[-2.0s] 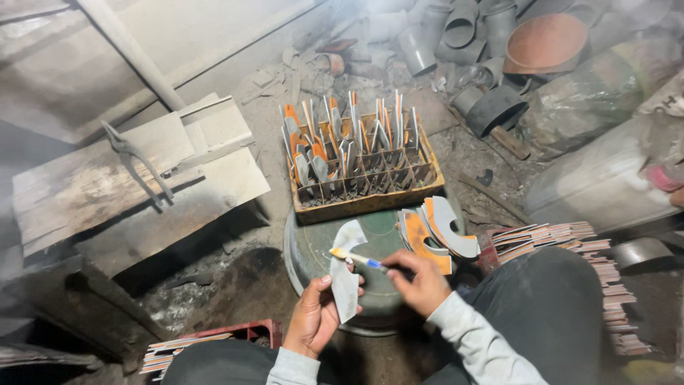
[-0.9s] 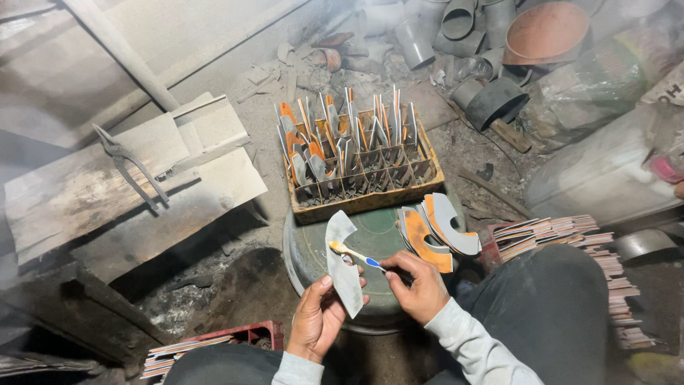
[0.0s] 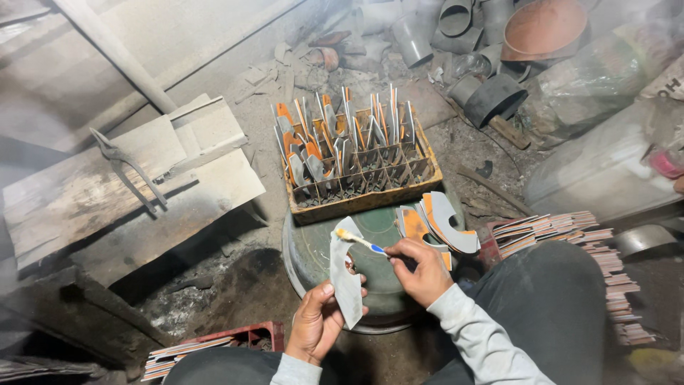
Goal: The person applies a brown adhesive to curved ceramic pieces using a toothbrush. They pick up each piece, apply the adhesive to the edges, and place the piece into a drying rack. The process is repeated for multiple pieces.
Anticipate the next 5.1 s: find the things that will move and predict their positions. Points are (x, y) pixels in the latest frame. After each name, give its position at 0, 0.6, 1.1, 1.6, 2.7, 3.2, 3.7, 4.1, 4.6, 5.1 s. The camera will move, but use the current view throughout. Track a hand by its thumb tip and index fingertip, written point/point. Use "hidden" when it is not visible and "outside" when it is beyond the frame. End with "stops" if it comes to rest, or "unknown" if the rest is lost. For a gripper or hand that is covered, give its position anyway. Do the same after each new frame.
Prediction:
blue and white toothbrush: (373, 247) (386, 236) (391, 246) (373, 251) (433, 199) (437, 194) (443, 190) (442, 186) (435, 195) (433, 197)
grey curved piece: (341, 272) (341, 270) (327, 267) (334, 266) (372, 157) (363, 157) (355, 158) (348, 159) stops
orange curved piece: (415, 228) (415, 228) (415, 228) (415, 228) (415, 228) (415, 228) (415, 228) (426, 225) (420, 230) (391, 239)
left hand: (329, 286)/(350, 273) (330, 290)/(353, 276) (313, 284)/(339, 266) (318, 281)/(343, 267) (348, 159)/(353, 150) (361, 153)/(363, 147) (367, 155)/(364, 155) (427, 237)/(407, 229) (419, 242)/(401, 236) (385, 238)/(375, 235)
right hand: (394, 262)/(389, 253) (404, 250)/(400, 241) (409, 255)/(405, 247) (403, 260)/(397, 250) (457, 210)/(451, 203) (463, 206)/(456, 198) (468, 204)/(461, 195) (464, 197)/(459, 191) (457, 207)/(451, 198) (454, 207)/(447, 199)

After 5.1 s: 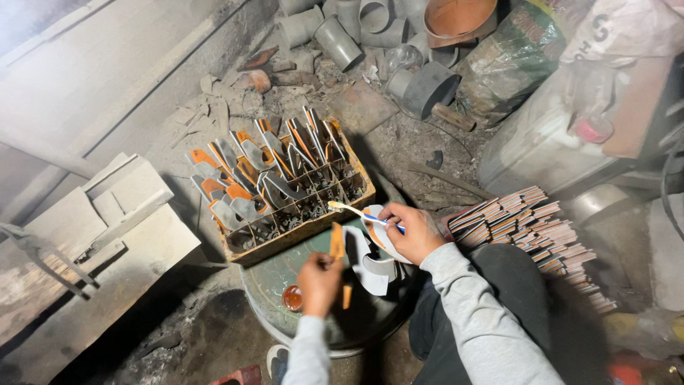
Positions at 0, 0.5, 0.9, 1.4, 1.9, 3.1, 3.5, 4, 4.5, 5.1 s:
blue and white toothbrush: (366, 216) (319, 283) (318, 284) (336, 295) (310, 309) (321, 309) (328, 287) (330, 285) (325, 300) (329, 284)
orange curved piece: (340, 262) (234, 328) (223, 333) (229, 332) (264, 329) (282, 341) (287, 336) (288, 338) (280, 330) (283, 332)
left hand: (337, 260)/(328, 257) (237, 331)/(242, 320) (217, 339)/(227, 324) (221, 330)/(234, 320) (247, 324)/(263, 315) (264, 348)/(283, 328) (266, 346)/(286, 331) (269, 348)/(289, 331) (264, 334)/(279, 323) (268, 339)/(271, 331)
right hand: (388, 223)/(381, 216) (342, 286)/(335, 278) (345, 286)/(333, 280) (359, 297)/(355, 292) (338, 306)/(331, 298) (357, 301)/(348, 294) (355, 302)/(344, 296) (356, 297)/(350, 291) (351, 310)/(344, 302) (356, 292)/(349, 286)

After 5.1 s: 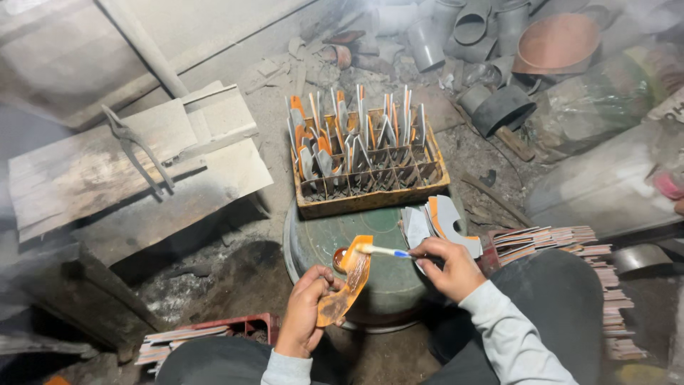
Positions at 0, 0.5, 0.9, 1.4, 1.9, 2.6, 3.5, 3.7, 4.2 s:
blue and white toothbrush: (394, 252) (381, 282) (412, 239) (383, 283) (429, 260) (361, 262) (379, 282) (378, 305) (389, 242)
orange curved piece: (355, 280) (343, 277) (361, 287) (332, 262) (372, 309) (289, 266) (299, 262) (312, 265) (342, 267)
left hand: (326, 287)/(330, 281) (320, 286)/(324, 275) (331, 291)/(338, 283) (341, 285)/(337, 253) (345, 299)/(381, 302) (285, 279)/(289, 264) (301, 276)/(299, 259) (308, 277)/(314, 263) (328, 278)/(349, 265)
right hand: (420, 266)/(413, 259) (408, 292)/(402, 282) (435, 253)/(431, 244) (371, 302)/(371, 311) (427, 288)/(432, 292) (384, 276)/(379, 262) (399, 291)/(400, 282) (396, 301)/(393, 297) (404, 261)/(400, 252)

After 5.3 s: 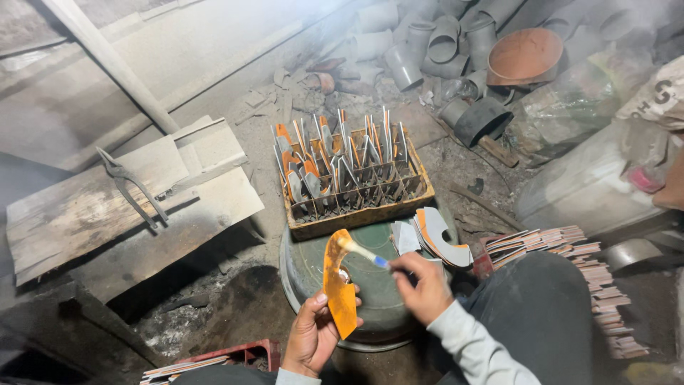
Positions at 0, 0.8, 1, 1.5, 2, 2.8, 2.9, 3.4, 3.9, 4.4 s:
blue and white toothbrush: (377, 260) (393, 239) (395, 255) (376, 270) (391, 255) (393, 240) (396, 243) (369, 260) (352, 271) (368, 274)
orange curved piece: (335, 282) (337, 283) (334, 285) (338, 285) (334, 284) (344, 286) (343, 287) (309, 275) (304, 265) (316, 271)
left hand: (322, 292)/(344, 279) (323, 296)/(347, 281) (320, 296)/(346, 281) (323, 296)/(346, 283) (321, 295)/(345, 281) (331, 303)/(354, 288) (331, 305)/(354, 288) (304, 311)/(312, 280) (305, 304)/(296, 273) (310, 303)/(303, 276)
right hand: (398, 274)/(392, 265) (415, 256)/(412, 246) (418, 266)/(413, 258) (402, 279)/(395, 272) (416, 264)/(409, 257) (411, 257)/(406, 249) (414, 256)/(411, 249) (391, 268)/(385, 260) (379, 286)/(368, 270) (393, 274)/(389, 272)

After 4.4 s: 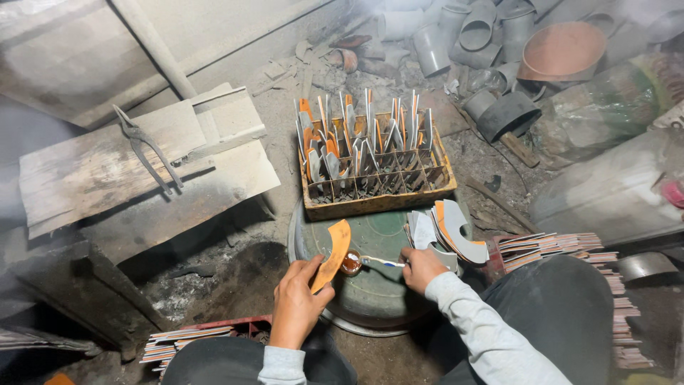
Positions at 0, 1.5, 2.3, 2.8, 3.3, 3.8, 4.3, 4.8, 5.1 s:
blue and white toothbrush: (383, 262) (418, 241) (386, 256) (368, 263) (388, 280) (390, 259) (403, 245) (407, 240) (420, 240)
orange curved piece: (336, 255) (378, 257) (327, 241) (330, 238) (332, 242) (354, 256) (370, 261) (381, 260) (380, 262)
left hand: (327, 285)/(322, 258) (363, 295)/(357, 264) (323, 274)/(313, 250) (327, 272)/(314, 248) (328, 276)/(318, 253) (346, 289)/(339, 260) (356, 296)/(352, 265) (363, 299)/(359, 269) (365, 300)/(360, 266)
right hand: (408, 265)/(403, 263) (445, 257)/(437, 247) (414, 270)/(403, 257) (392, 273)/(383, 260) (411, 288)/(409, 280) (424, 266)/(415, 253) (437, 258)/(426, 248) (438, 255)/(430, 244) (453, 251)/(444, 239)

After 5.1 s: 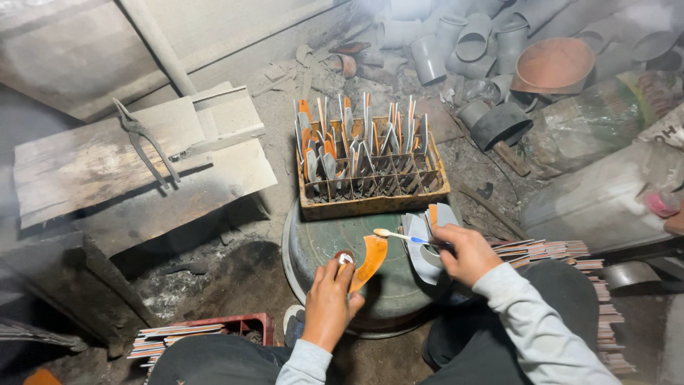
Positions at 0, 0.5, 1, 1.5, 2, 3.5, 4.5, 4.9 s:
blue and white toothbrush: (411, 238) (404, 268) (402, 261) (397, 254) (407, 271) (404, 250) (401, 280) (433, 270)
orange curved piece: (372, 260) (366, 252) (370, 254) (376, 261) (370, 256) (366, 278) (361, 265) (380, 261)
left hand: (356, 297)/(352, 264) (355, 290)/(348, 261) (357, 290)/(351, 262) (361, 298)/(356, 267) (362, 291)/(354, 266) (350, 287)/(375, 279) (369, 293)/(372, 265) (365, 316)/(360, 266)
right hand: (443, 250)/(435, 238) (438, 281)/(430, 268) (435, 275)/(423, 264) (432, 260)/(423, 248) (441, 276)/(432, 267) (429, 269)/(423, 255) (387, 308)/(387, 290) (417, 300)/(400, 298)

